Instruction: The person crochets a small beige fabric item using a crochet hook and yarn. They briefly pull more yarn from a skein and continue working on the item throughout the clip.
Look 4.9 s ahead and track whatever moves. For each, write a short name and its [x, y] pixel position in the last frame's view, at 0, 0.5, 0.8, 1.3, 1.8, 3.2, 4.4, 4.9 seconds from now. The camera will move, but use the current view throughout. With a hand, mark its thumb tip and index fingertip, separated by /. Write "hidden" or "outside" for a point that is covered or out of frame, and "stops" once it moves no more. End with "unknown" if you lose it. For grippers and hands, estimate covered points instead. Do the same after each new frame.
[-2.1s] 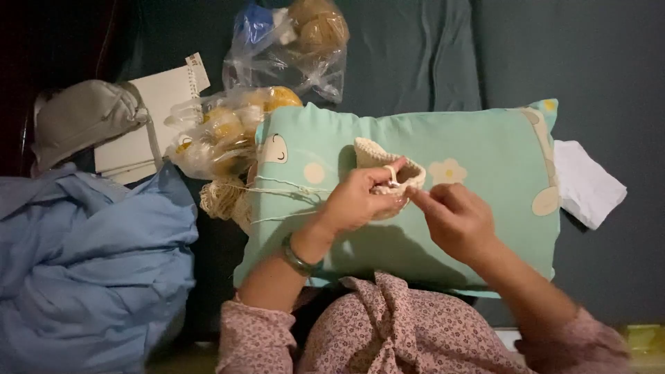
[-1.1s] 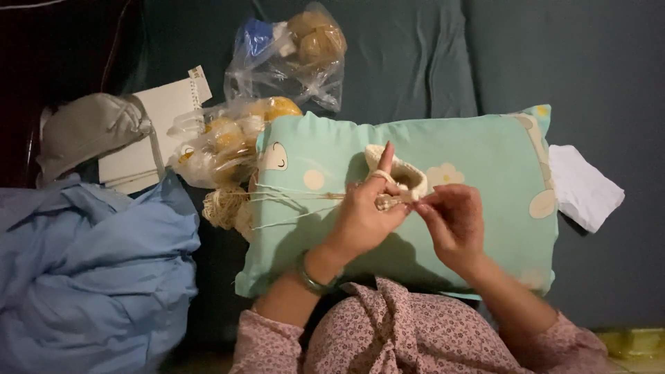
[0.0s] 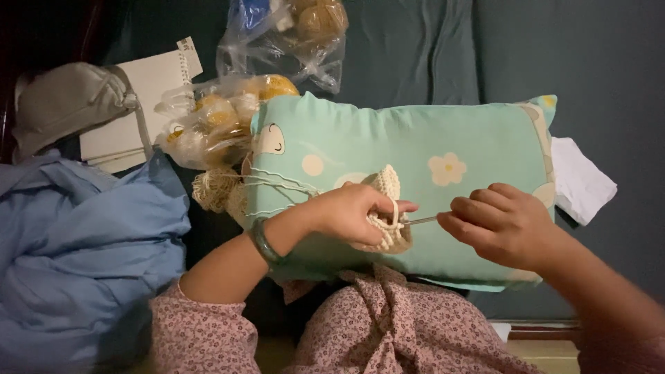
beige crocheted piece: [389, 210] [398, 208] [403, 206] [394, 176] [385, 155] [396, 173] [393, 185] [402, 194]
metal crochet hook: [432, 218] [427, 223] [422, 214] [434, 214] [416, 172] [429, 192] [417, 214] [437, 219]
left hand: [375, 238]/[388, 237] [395, 234]/[400, 229] [397, 224]/[416, 216] [399, 209]/[420, 190] [408, 185]/[402, 147] [405, 207]/[398, 198] [403, 226]/[378, 218] [400, 226]/[380, 232]
right hand: [450, 218]/[444, 219] [442, 226]/[418, 207] [449, 224]/[423, 207] [448, 219]/[418, 208] [424, 179]/[418, 181] [436, 196]/[430, 189] [432, 224]/[412, 206] [458, 218]/[424, 222]

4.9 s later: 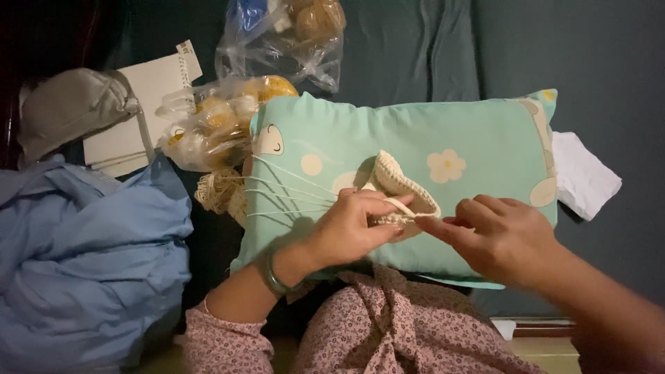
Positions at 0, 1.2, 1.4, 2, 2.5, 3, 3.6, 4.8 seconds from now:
beige crocheted piece: [400, 194] [386, 169] [387, 170] [387, 170] [386, 169] [396, 171] [387, 190] [388, 188]
metal crochet hook: [436, 219] [432, 207] [435, 211] [414, 209] [427, 219] [420, 207] [418, 202] [427, 217]
left hand: [399, 226]/[379, 233] [405, 216]/[403, 204] [395, 218]/[400, 209] [405, 219]/[406, 206] [392, 221]/[399, 215] [397, 220]/[400, 221] [393, 224]/[380, 208] [397, 235]/[400, 231]
right hand: [458, 218]/[422, 222] [439, 209]/[416, 203] [447, 213]/[416, 206] [427, 215]/[414, 205] [446, 221]/[436, 221] [426, 215]/[416, 203] [421, 208]/[418, 200] [439, 222]/[442, 216]

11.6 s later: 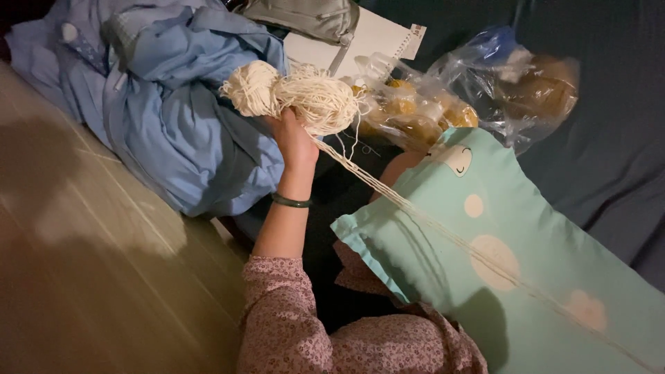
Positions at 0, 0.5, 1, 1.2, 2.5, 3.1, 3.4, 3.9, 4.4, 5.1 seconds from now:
beige crocheted piece: hidden hidden [603, 343] [567, 341] [547, 276] [552, 274] [551, 273] [556, 289] [547, 291] [558, 305]
metal crochet hook: hidden hidden hidden hidden [579, 298] [592, 306] [578, 309] [597, 303] [584, 303] [596, 345]
bunch of beige yarn balls: [291, 96] [287, 94] [277, 23] [326, 89] [375, 147] stops
left hand: [292, 105]/[275, 99] [288, 101]/[267, 95] [285, 37]/[267, 6] [326, 95]/[318, 59] [524, 242]/[555, 244] [505, 218]/[531, 212] [513, 222]/[521, 226] [512, 271]/[528, 275] [515, 295]/[509, 292] [531, 307]/[534, 280]

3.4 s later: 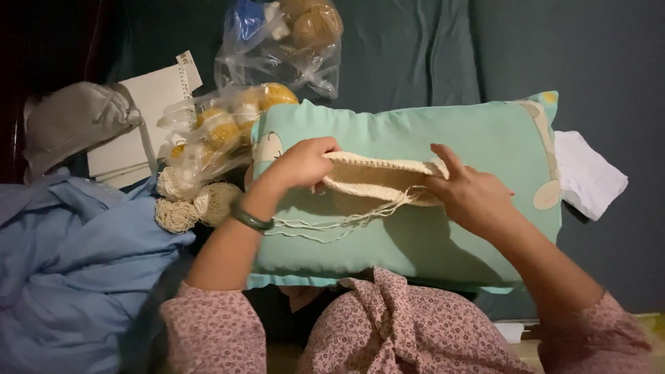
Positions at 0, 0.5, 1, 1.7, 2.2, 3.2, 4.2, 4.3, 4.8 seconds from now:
beige crocheted piece: [382, 181] [397, 187] [398, 191] [409, 195] [392, 197] [399, 193] [364, 200] [363, 200] [372, 198]
metal crochet hook: [421, 187] [431, 170] [422, 178] [447, 204] [443, 206] [447, 201] [380, 222] stops
left hand: [325, 170]/[338, 165] [358, 204]/[369, 197] [385, 212]/[381, 212] [398, 212]/[386, 190] [346, 206]/[341, 194] [358, 170]/[360, 157] [364, 238]/[372, 205] [362, 232]/[367, 206] [358, 221]/[373, 214]
right hand: [447, 191]/[430, 182] [429, 185]/[426, 170] [433, 196]/[432, 178] [434, 221]/[442, 185] [452, 210]/[438, 201] [463, 214]/[440, 206] [394, 213]/[398, 218] [398, 213]/[399, 215] [389, 241]/[377, 213]

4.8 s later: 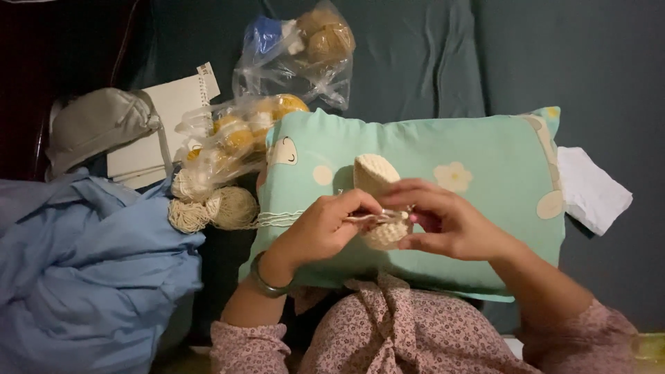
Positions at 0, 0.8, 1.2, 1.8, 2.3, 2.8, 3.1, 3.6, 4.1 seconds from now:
beige crocheted piece: [380, 197] [434, 164] [443, 167] [442, 168] [439, 170] [439, 170] [441, 171] [443, 167] [443, 166]
metal crochet hook: [389, 216] [410, 202] [426, 205] [427, 215] [417, 223] [416, 225] [417, 226] [424, 216] [424, 214]
left hand: [367, 219]/[381, 213] [329, 188]/[318, 173] [410, 226]/[390, 188] [387, 209]/[395, 192] [396, 212]/[407, 195] [400, 212]/[411, 199] [397, 209]/[408, 202] [400, 206]/[417, 186] [400, 204]/[421, 182]
right hand: [397, 238]/[385, 212] [416, 209]/[416, 199] [430, 210]/[432, 200] [431, 221]/[435, 210] [423, 229]/[413, 211] [423, 229]/[413, 217] [421, 234]/[413, 218] [428, 223]/[420, 201] [428, 219]/[420, 200]

